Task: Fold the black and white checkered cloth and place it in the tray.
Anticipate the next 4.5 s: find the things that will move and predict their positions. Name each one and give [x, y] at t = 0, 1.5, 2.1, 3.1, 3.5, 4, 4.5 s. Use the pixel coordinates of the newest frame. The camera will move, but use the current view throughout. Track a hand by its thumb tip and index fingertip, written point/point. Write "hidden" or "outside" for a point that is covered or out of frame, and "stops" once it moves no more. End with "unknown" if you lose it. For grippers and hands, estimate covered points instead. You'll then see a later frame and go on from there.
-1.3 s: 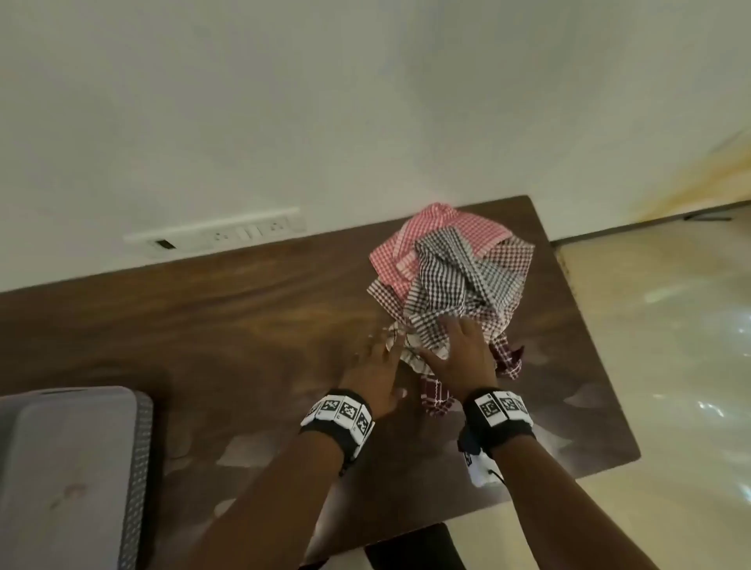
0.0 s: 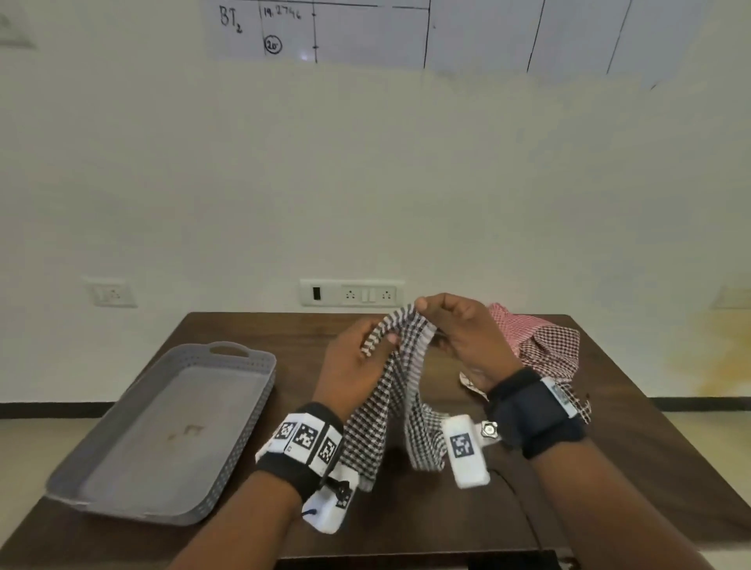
black and white checkered cloth: [390, 394] [383, 418] [380, 383] [383, 433] [385, 427] [383, 434] [383, 409]
left hand: [388, 336]/[391, 333] [364, 407]/[354, 394] [344, 397]/[309, 391] [334, 463]/[326, 456] [323, 478]/[330, 463] [308, 517]/[344, 507] [335, 432]/[333, 446]
right hand: [416, 308]/[412, 314] [412, 405]/[426, 387] [419, 403]/[441, 394] [440, 483]/[444, 457] [462, 467]/[451, 463] [459, 484]/[445, 473] [442, 424]/[437, 427]

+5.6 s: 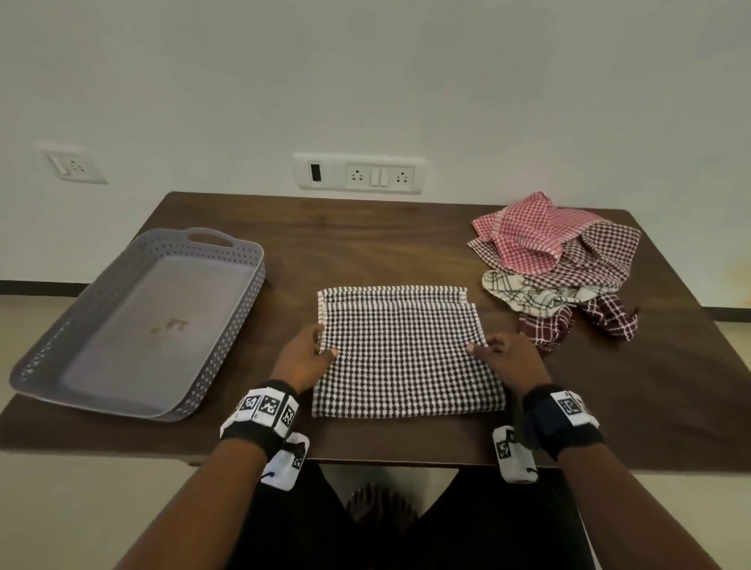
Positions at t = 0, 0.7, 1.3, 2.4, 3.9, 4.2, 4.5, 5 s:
black and white checkered cloth: [401, 355] [398, 354] [400, 356] [418, 342] [398, 338] [396, 339] [398, 337] [406, 340]
left hand: [333, 352]/[323, 331] [328, 335]/[324, 308] [330, 341]/[327, 315] [376, 391]/[392, 366] [324, 321]/[318, 321] [323, 321]/[313, 330] [338, 314]/[325, 304] [427, 379]/[407, 335]
right hand: [469, 347]/[474, 350] [467, 318]/[467, 325] [470, 334]/[476, 344] [492, 353]/[499, 349] [467, 315]/[469, 328] [463, 316]/[473, 328] [454, 321]/[473, 303] [445, 341]/[473, 316]

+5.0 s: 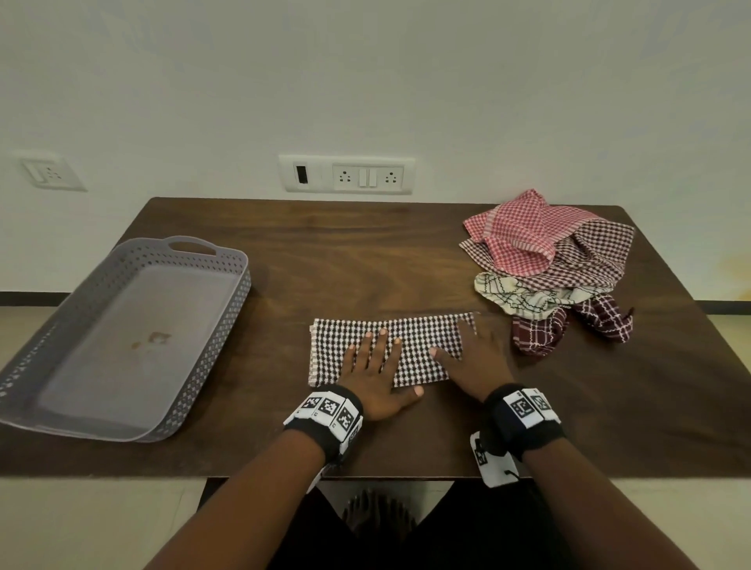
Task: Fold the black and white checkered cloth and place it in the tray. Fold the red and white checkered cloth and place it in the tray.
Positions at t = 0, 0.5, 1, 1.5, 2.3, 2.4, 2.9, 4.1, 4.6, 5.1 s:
black and white checkered cloth: [397, 348] [396, 350] [384, 290] [388, 355] [397, 350] [395, 358] [389, 359] [215, 310] [166, 374] [163, 382]
grey plastic tray: [129, 335] [129, 335] [129, 335] [129, 335] [129, 335] [129, 335] [129, 335] [170, 353] [182, 341] [166, 345]
left hand: [418, 388]/[398, 342] [389, 324]/[380, 368] [359, 278]/[365, 284] [372, 347]/[390, 380] [370, 339]/[366, 347] [369, 339]/[361, 345] [370, 355]/[373, 341] [94, 346]/[105, 351] [48, 401]/[56, 393] [107, 360]/[100, 328]
right hand: [437, 348]/[465, 320] [434, 330]/[444, 319] [409, 354]/[399, 353] [406, 409]/[395, 384] [420, 346]/[424, 350] [416, 350]/[423, 353] [378, 378]/[385, 330] [192, 323]/[222, 296] [155, 399]/[176, 362] [144, 376]/[173, 344]

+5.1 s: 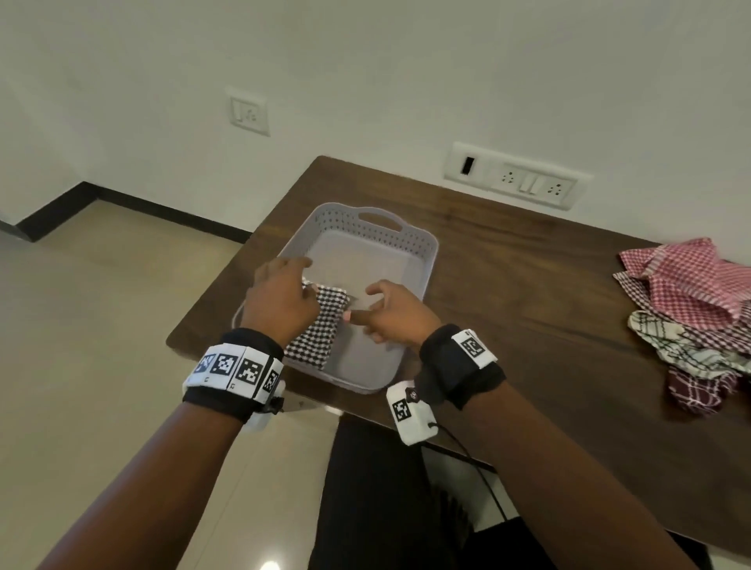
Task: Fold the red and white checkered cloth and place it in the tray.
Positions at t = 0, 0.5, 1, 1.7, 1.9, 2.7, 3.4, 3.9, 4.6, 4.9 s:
black and white checkered cloth: [319, 323] [293, 321] stops
red and white checkered cloth: [692, 280] [692, 280] [687, 274] [637, 340] [682, 342] [513, 339] [603, 139] [531, 337] [511, 355] [525, 362]
left hand: [313, 292]/[309, 263] [607, 430]/[607, 376] [606, 421]/[612, 367] [560, 276]/[568, 269] [622, 336]/[626, 299] [496, 294]/[482, 296] [602, 79]/[630, 43] [522, 366]/[527, 360] [464, 350]/[456, 350] [484, 321]/[481, 324]
right hand: [344, 316]/[360, 294] [661, 378]/[666, 371] [704, 305]/[707, 293] [673, 307]/[672, 295] [653, 307]/[645, 301] [624, 312]/[641, 329] outside [713, 409]/[706, 395] [608, 378]/[607, 382] [655, 345]/[643, 345]

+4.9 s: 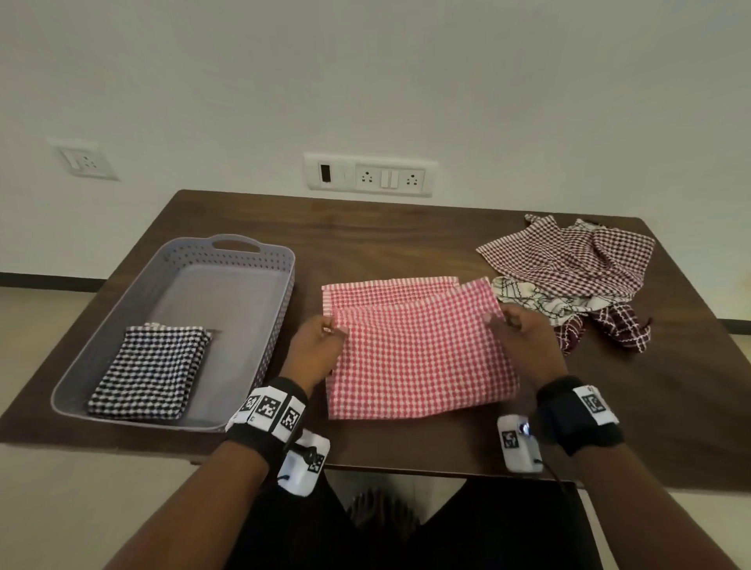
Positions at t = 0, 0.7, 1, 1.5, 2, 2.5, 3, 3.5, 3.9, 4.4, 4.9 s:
red and white checkered cloth: [413, 350] [408, 352] [407, 355] [407, 354] [405, 342] [407, 334] [415, 342] [411, 347] [410, 343] [418, 343] [415, 349]
left hand: [342, 323]/[342, 327] [336, 321]/[330, 310] [329, 335]/[339, 321] [341, 333]/[346, 313] [463, 385]/[445, 365] [377, 386]/[396, 361] [352, 332]/[355, 326] [340, 332]/[333, 330] [338, 325]/[330, 331] [371, 330]/[366, 326] [392, 335]/[377, 369]
right hand: [488, 309]/[481, 312] [465, 329]/[475, 317] [469, 334]/[473, 312] [458, 342]/[477, 333] [474, 377]/[488, 375] [485, 383]/[480, 349] [504, 343]/[498, 333] [477, 333]/[481, 336] [480, 325]/[486, 336] [454, 342]/[472, 342] [463, 343]/[470, 329]

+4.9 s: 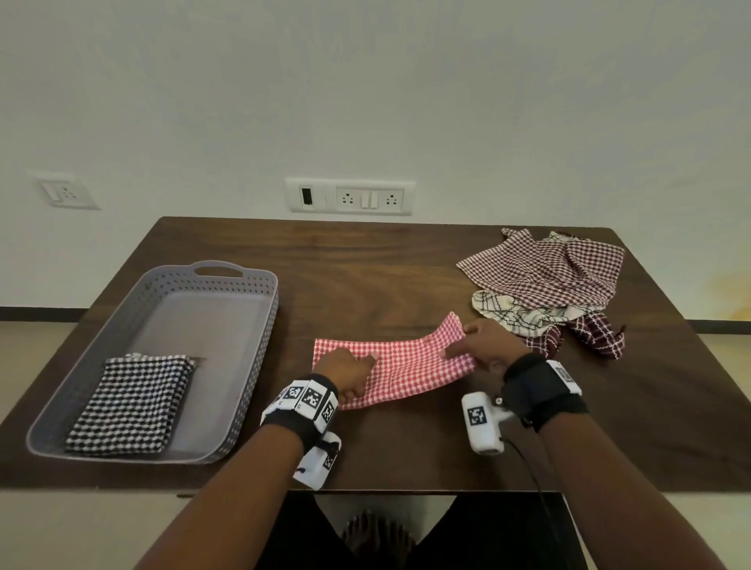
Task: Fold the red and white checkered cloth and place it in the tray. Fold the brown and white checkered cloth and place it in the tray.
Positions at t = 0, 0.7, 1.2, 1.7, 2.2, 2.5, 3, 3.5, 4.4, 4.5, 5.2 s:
red and white checkered cloth: [399, 367] [395, 314] [396, 382] [394, 370] [409, 362] [404, 362] [401, 364] [400, 373] [181, 411] [182, 412] [190, 392]
left hand: [376, 353]/[362, 388] [372, 256]/[415, 297] [365, 323]/[359, 306] [365, 345]/[383, 355] [390, 348]/[388, 357] [377, 344]/[373, 356] [371, 351]/[363, 346] [375, 359]/[369, 383] [167, 386]/[162, 382] [172, 387]/[166, 383] [317, 338]/[309, 316]
right hand: [445, 359]/[451, 344] [417, 316]/[406, 306] [417, 440]/[399, 435] [395, 343]/[404, 318] [429, 354]/[429, 353] [425, 346]/[426, 355] [415, 352]/[437, 360] [402, 369]/[414, 353] [209, 395]/[217, 341] [216, 384]/[210, 356] [330, 364]/[333, 351]

